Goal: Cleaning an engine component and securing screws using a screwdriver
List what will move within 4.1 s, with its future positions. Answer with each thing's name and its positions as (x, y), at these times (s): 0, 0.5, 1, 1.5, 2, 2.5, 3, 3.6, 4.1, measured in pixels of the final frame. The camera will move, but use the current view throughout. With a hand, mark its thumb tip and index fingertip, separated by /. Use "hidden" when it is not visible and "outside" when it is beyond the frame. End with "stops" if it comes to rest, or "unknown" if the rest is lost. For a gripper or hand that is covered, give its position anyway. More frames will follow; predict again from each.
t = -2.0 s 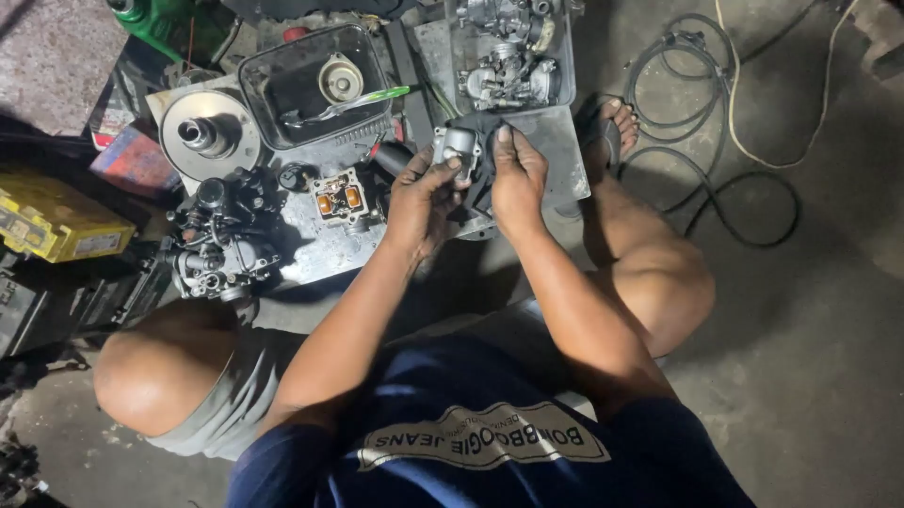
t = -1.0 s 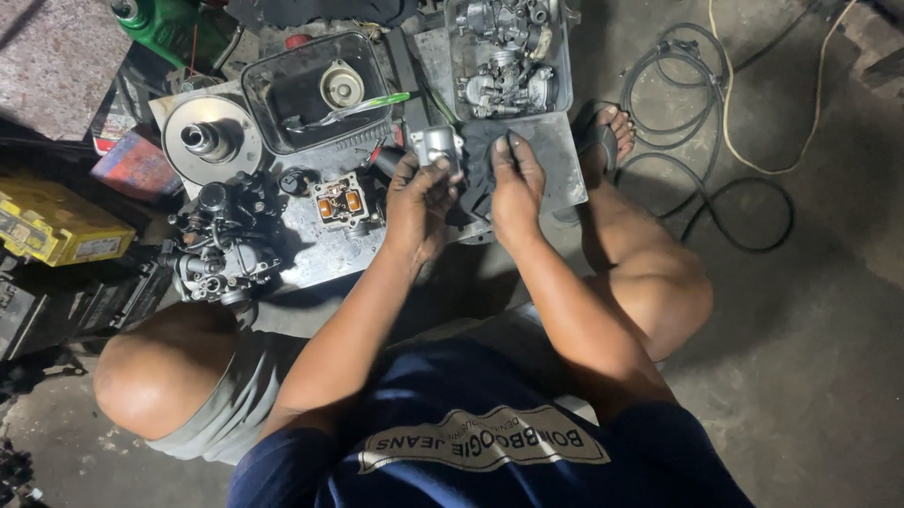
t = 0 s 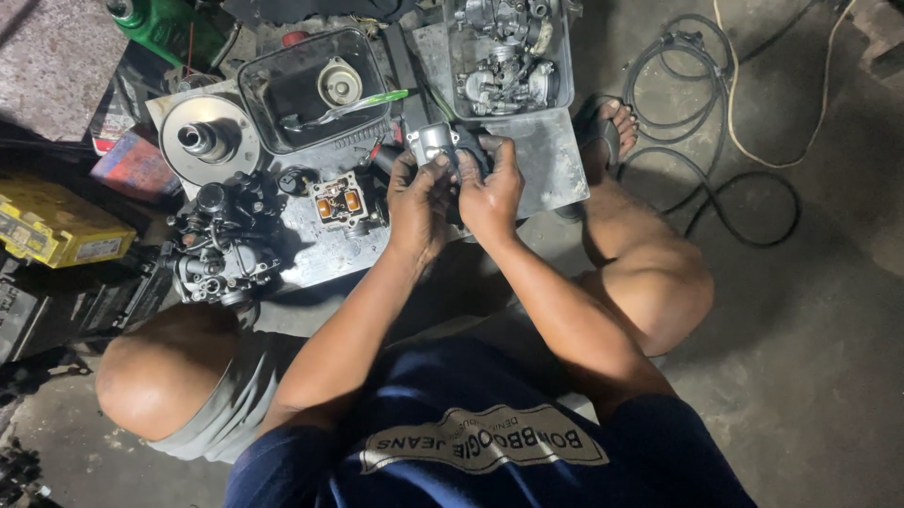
silver carburetor float bowl: (434, 145) (426, 137) (432, 144) (437, 148) (454, 162) (449, 162) (399, 164) (314, 168) (324, 176)
dark grey cloth: (472, 152) (468, 152) (467, 153) (472, 143) (479, 126) (491, 135) (489, 108) stops
left hand: (447, 158)/(427, 154) (437, 151)/(419, 152) (450, 154)/(427, 147) (451, 160)/(433, 150) (475, 178)/(451, 160) (476, 190)/(449, 153) (410, 197)/(379, 148) (317, 186)/(309, 143) (323, 222)/(294, 146)
right hand: (463, 148)/(477, 147) (465, 163)/(478, 135) (466, 158)/(476, 138) (465, 147)/(476, 130) (480, 129)/(492, 114) (508, 138)/(521, 88) (428, 191)/(387, 136) (329, 209)/(297, 134) (356, 209)/(318, 140)

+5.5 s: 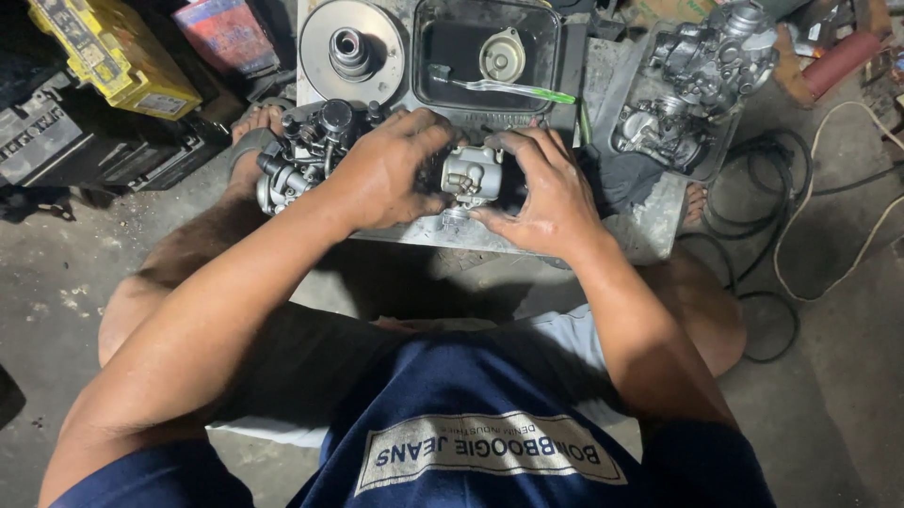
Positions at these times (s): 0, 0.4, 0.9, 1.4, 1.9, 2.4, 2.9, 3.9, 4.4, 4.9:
left hand: (439, 208)/(452, 140) (436, 203)/(449, 142) (437, 201)/(452, 145) (435, 203)/(448, 148) (435, 204)/(450, 150) (436, 204)/(446, 157) (436, 205)/(444, 158) (435, 194)/(433, 152) (450, 194)/(438, 146) (448, 195)/(443, 152)
right hand: (481, 214)/(491, 145) (479, 219)/(486, 151) (478, 219)/(488, 152) (479, 219)/(488, 150) (479, 216)/(489, 154) (477, 216)/(481, 157) (479, 216)/(486, 158) (493, 193)/(496, 153) (488, 192)/(501, 167) (487, 192)/(498, 166)

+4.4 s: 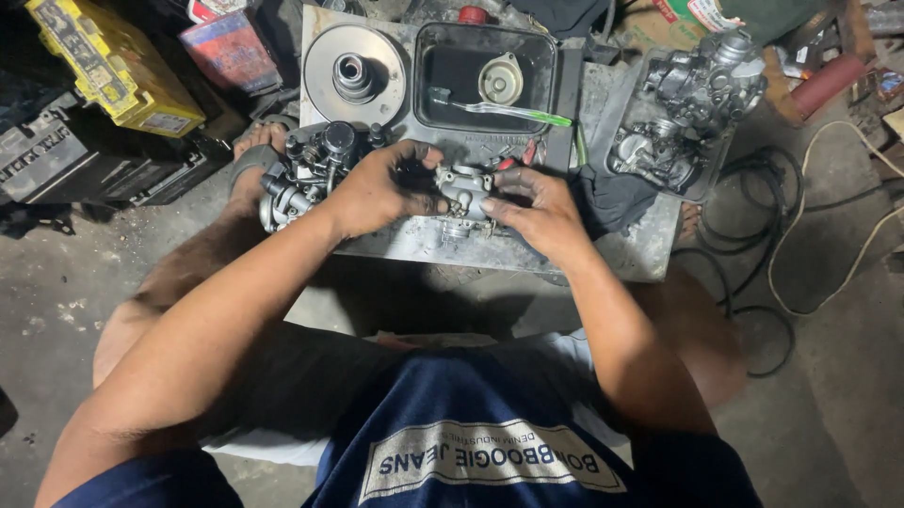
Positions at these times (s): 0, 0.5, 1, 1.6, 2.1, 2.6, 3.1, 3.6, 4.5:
black and red screwdriver: hidden hidden (527, 183) (512, 162) (515, 163) (516, 194) stops
left hand: (447, 210)/(435, 163) (444, 211)/(439, 169) (437, 204)/(435, 167) (429, 233)/(443, 158) (428, 233)/(443, 165) (434, 235)/(447, 164) (423, 237)/(431, 162) (424, 231)/(434, 159) (418, 227)/(432, 162)
right hand: (483, 208)/(496, 183) (482, 208)/(493, 182) (511, 169)/(518, 153) (511, 189)/(509, 158) (513, 193)/(518, 159) (519, 200)/(516, 153) (522, 207)/(521, 163) (521, 215)/(520, 181) (493, 173)/(498, 155)

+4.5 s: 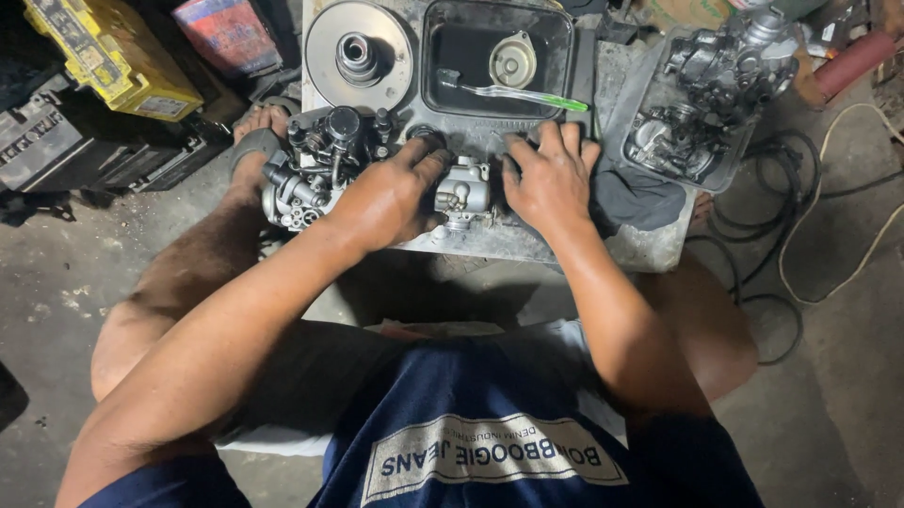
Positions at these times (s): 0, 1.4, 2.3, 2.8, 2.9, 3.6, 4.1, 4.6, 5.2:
small metal screw: hidden (502, 155) (483, 168) (487, 171) (487, 171) hidden hidden hidden hidden
right hand: (506, 165)/(511, 146) (498, 162)/(494, 152) (481, 171)/(483, 160) (494, 172)/(497, 154) (524, 154)/(525, 135) (512, 155)/(527, 140) (507, 154)/(530, 149) (513, 146)/(531, 148) (531, 155)/(536, 145)

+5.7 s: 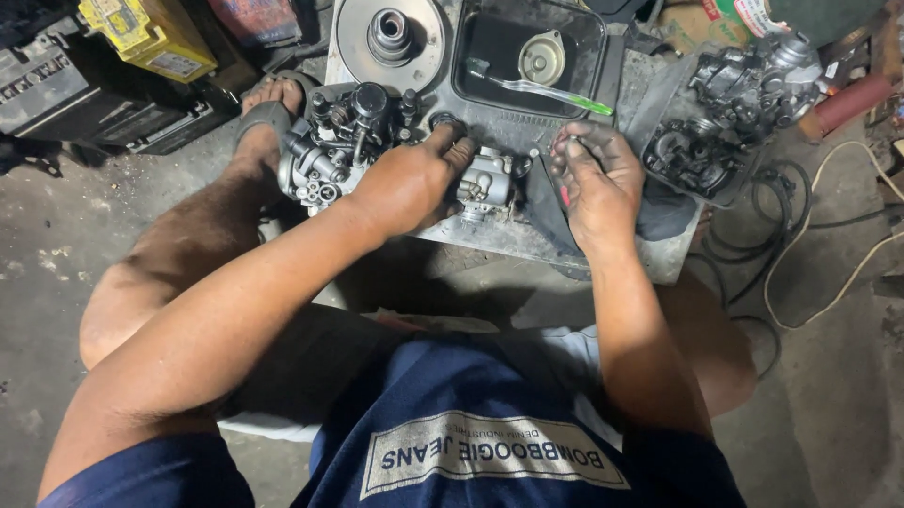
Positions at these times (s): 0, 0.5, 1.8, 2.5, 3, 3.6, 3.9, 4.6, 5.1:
small metal screw: (571, 140) (514, 191) (487, 208) hidden hidden hidden hidden hidden hidden
small metal screw: hidden hidden hidden hidden hidden hidden (520, 143) (470, 154) (467, 154)
left hand: (453, 209)/(469, 144) (452, 209)/(466, 148) (453, 207)/(467, 147) (451, 208)/(466, 146) (452, 208)/(469, 142) (450, 211)/(471, 142) (451, 213)/(466, 118) stops
right hand: (570, 141)/(572, 124) (509, 194)/(519, 184) (485, 211)/(485, 208) (488, 221)/(495, 218) (537, 162)/(556, 147) (535, 150)/(551, 147) (520, 150)/(526, 142) (469, 158)/(483, 147) (462, 157)/(476, 146)

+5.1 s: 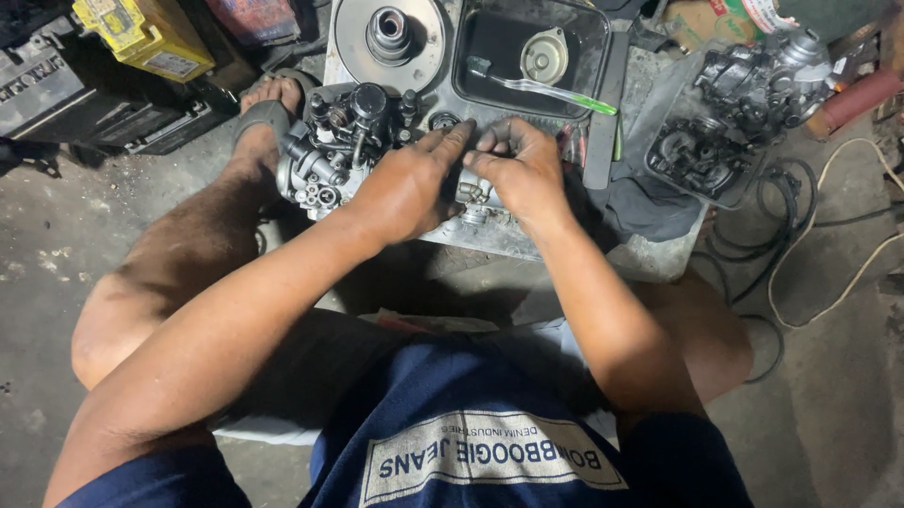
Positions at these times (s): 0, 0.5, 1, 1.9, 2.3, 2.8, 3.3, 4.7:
black and red screwdriver: (579, 201) (579, 201) (579, 201) (610, 203) (674, 195) (662, 222) (624, 219) (635, 211)
left hand: (447, 213)/(464, 124) (450, 212)/(461, 138) (452, 213)/(463, 141) (448, 212)/(462, 146) (448, 213)/(464, 144) (443, 210)/(459, 143) (443, 212)/(460, 143) (447, 207)/(465, 138)
right hand: (463, 159)/(477, 148) (462, 160)/(477, 143) (620, 152)/(629, 145) (579, 220)/(610, 209) (624, 198)/(663, 194) (590, 209)/(633, 198) (567, 206)/(608, 197) (573, 155)/(618, 117)

